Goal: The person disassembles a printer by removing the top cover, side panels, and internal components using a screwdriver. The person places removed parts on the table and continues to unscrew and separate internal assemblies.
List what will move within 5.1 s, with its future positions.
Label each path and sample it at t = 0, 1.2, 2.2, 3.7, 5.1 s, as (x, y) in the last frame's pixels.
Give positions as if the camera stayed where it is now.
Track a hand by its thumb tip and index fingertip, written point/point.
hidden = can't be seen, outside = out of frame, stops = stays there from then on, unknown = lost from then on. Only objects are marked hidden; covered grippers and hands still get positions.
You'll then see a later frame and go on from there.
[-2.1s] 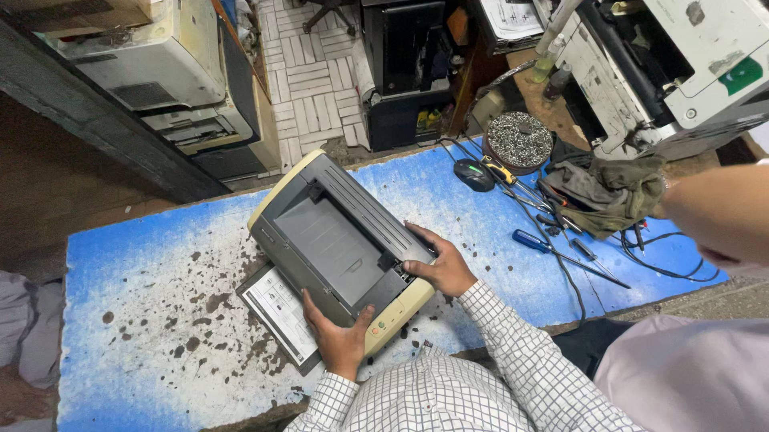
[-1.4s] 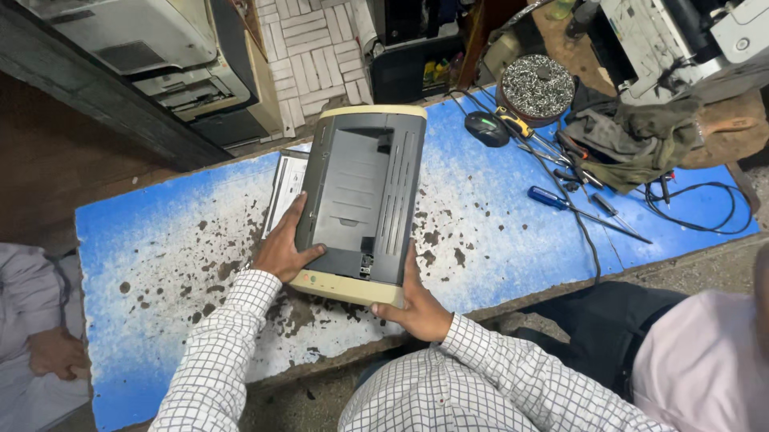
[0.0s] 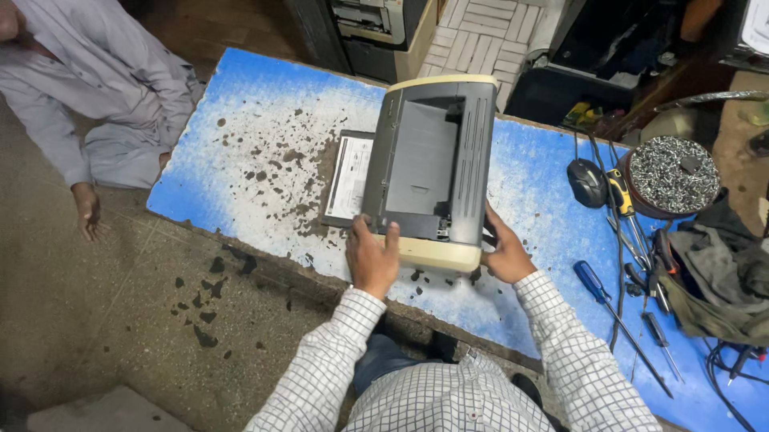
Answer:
grey laser printer body: (433, 170) (432, 184) (432, 184) (419, 202) (421, 215)
cream side panel with buttons: (433, 253) (448, 288) (204, 207) (199, 159) (199, 159)
plain cream side panel: (442, 80) (421, 95) (421, 95) (355, 241) (404, 297)
dark grey ribbed top cover: (427, 162) (477, 161) (477, 161) (378, 140) (437, 199)
grey front cover with tray: (375, 168) (380, 187) (380, 187) (447, 235) (459, 207)
printed paper sheet: (350, 178) (354, 196) (354, 196) (466, 264) hidden
left hand: (396, 231)/(368, 222) (433, 297)/(419, 255) (180, 245)/(157, 233) (342, 263)/(341, 253) (404, 324)/(418, 332)
right hand: (471, 263)/(484, 203) (457, 299)/(486, 274) (461, 303)/(472, 291) (472, 140)/(474, 106) (431, 310)/(440, 288)

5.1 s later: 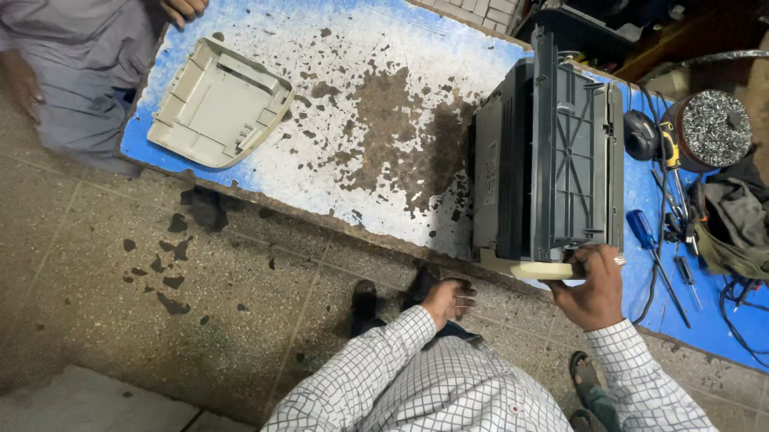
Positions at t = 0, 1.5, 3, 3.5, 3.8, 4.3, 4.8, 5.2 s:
grey laser printer body: (541, 174) (514, 218) (539, 238) (524, 165) (487, 158) (481, 146) (502, 172) (496, 162)
plain cream side panel: (541, 270) (471, 297) hidden (198, 49) stops
dark grey ribbed top cover: (567, 156) (512, 178) (529, 213) (542, 99) (488, 85) (477, 79) (505, 83) (488, 77)
grey front cover with tray: (615, 168) (570, 233) (579, 256) (532, 201) (494, 199) (483, 194) (501, 227) (501, 222)
printed paper sheet: hidden (570, 265) (584, 270) (535, 228) (496, 232) (467, 212) (480, 255) (479, 259)
left hand: (456, 279)/(470, 284) (405, 260)/(431, 273) unknown
right hand: (545, 275)/(572, 255) (545, 318)/(535, 294) (515, 327)/(548, 304) (501, 267)/(510, 238) (558, 226)/(583, 208) (541, 183)/(552, 165) (571, 206)/(557, 208) (565, 210)/(549, 212)

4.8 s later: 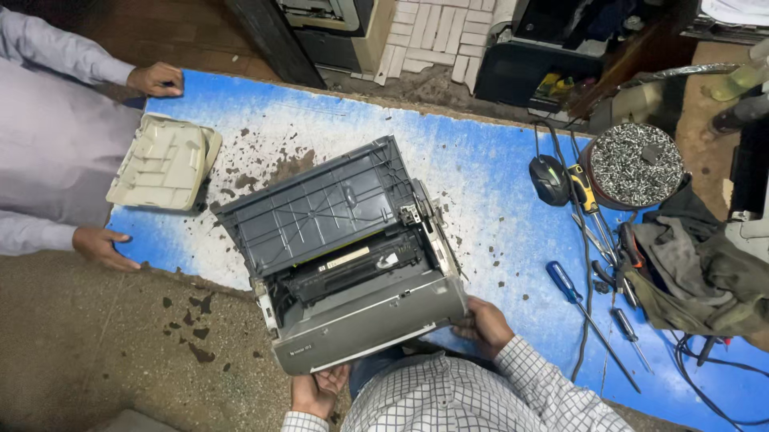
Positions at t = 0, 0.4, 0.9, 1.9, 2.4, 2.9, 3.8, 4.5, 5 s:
grey laser printer body: (354, 276) (357, 262) (361, 268) (340, 236) (340, 236) (340, 236) (316, 237) (342, 241) (334, 257)
dark grey ribbed top cover: (315, 206) (315, 194) (326, 197) (313, 184) (313, 184) (313, 184) (289, 183) (301, 180) (320, 199)
grey front cover with tray: (373, 326) (374, 316) (378, 319) (374, 307) (241, 408) (125, 206) (124, 164) stops
long blue-handled screwdriver: (589, 320) (589, 320) (589, 320) (589, 320) (589, 320) (589, 320) (589, 320) (585, 333) (627, 286)
printed paper sheet: (379, 348) (381, 350) (386, 361) (384, 324) (382, 306) (382, 306) (359, 305) (409, 323) (322, 334)
left hand: (303, 345)/(324, 349) (316, 336)/(334, 342) (315, 341)/(332, 346) (297, 325)/(311, 322) outside/(150, 428) (87, 266)/(96, 262) (150, 270)/(148, 266) (449, 230)/(420, 206) (417, 287)/(392, 256)
right hand: (472, 297)/(457, 299) (471, 299)/(455, 301) (472, 301)/(463, 309) (481, 297)/(465, 296) (408, 342)/(406, 308) (444, 276)/(443, 278) (411, 177)/(413, 173) (542, 306)/(564, 288) (691, 313)/(766, 296)

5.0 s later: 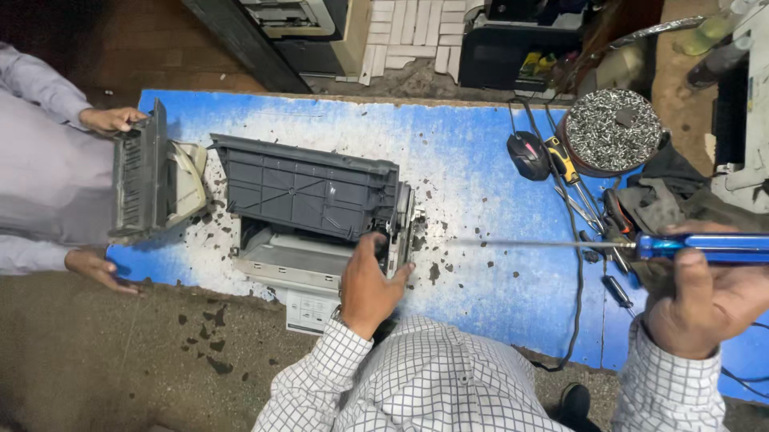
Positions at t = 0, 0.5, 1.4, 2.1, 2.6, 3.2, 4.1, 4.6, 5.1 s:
long blue-handled screwdriver: (625, 245) (526, 243) (523, 245) (511, 250) (497, 240) (510, 234) (515, 232) (509, 243) (507, 250)
left hand: (408, 263)/(381, 235) (399, 237)/(389, 224) (404, 238)/(397, 225) (410, 232)/(397, 229) (405, 232)/(392, 226) (396, 236)/(388, 226) (391, 232)/(388, 222) stops
right hand: (671, 248)/(748, 222) (580, 248)/(612, 234) (587, 257)/(586, 254) (543, 254)/(525, 250) (495, 253)/(507, 246) (451, 237)/(454, 231) (442, 236)/(444, 234) (430, 237)/(430, 234) (433, 244)/(437, 241)

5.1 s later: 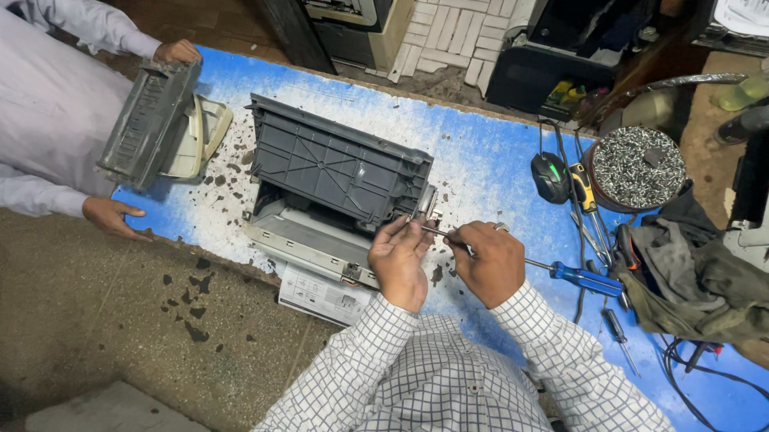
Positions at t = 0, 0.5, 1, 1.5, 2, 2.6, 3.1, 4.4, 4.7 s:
dark grey ribbed top cover: (339, 161) (339, 161) (339, 161) (339, 161) (335, 161) (357, 143) (365, 135) (359, 189) (362, 185)
long blue-handled screwdriver: (529, 262) (500, 259) (501, 278) (503, 299) stops
left hand: (414, 224)/(408, 219) (420, 229)/(416, 218) (420, 232)/(418, 215) (299, 219)/(294, 209) (266, 131)/(256, 111) (272, 96)/(309, 111) (280, 97)/(306, 111) (262, 136)/(289, 129) (271, 145)/(293, 128)
right hand: (454, 244)/(458, 242) (479, 245)/(483, 235) (426, 223)/(428, 218) (513, 245)/(516, 234) (433, 168)/(433, 169) (459, 147)/(452, 157) (463, 145)/(469, 160) (432, 206)/(435, 191) (430, 209)/(439, 184)

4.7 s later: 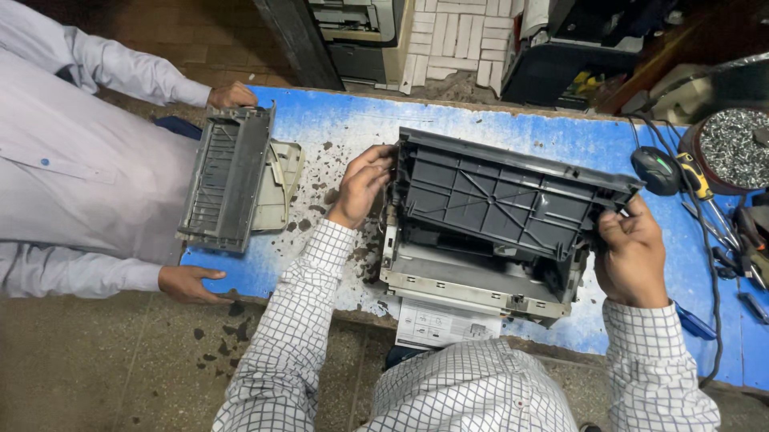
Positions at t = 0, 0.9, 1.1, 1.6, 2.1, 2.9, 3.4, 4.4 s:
grey laser printer body: (483, 254) (483, 254) (483, 254) (483, 254) (474, 237) (456, 229) (456, 229) (457, 207)
dark grey ribbed top cover: (505, 198) (526, 217) (523, 229) (525, 192) (584, 177) outside (759, 265) (759, 265)
long blue-handled screwdriver: (685, 317) (685, 317) (685, 317) (685, 317) (685, 317) (685, 317) (685, 317) (671, 267)
printed paper sheet: (447, 325) (447, 325) (447, 325) (447, 325) (447, 325) (447, 325) (447, 325) (386, 183)
left hand: (377, 166)/(390, 145) (397, 171)/(402, 147) (397, 173)/(404, 159) (392, 161)/(393, 148) (393, 159)/(400, 150) (470, 205)/(457, 177) (464, 177)/(435, 187) (493, 255)/(467, 177)
right hand: (605, 214)/(607, 186) (611, 247)/(629, 235) (613, 271)/(631, 259) (607, 198)/(630, 172) (645, 243)/(659, 225) outside (731, 289)/(748, 282) (648, 294)/(651, 272)

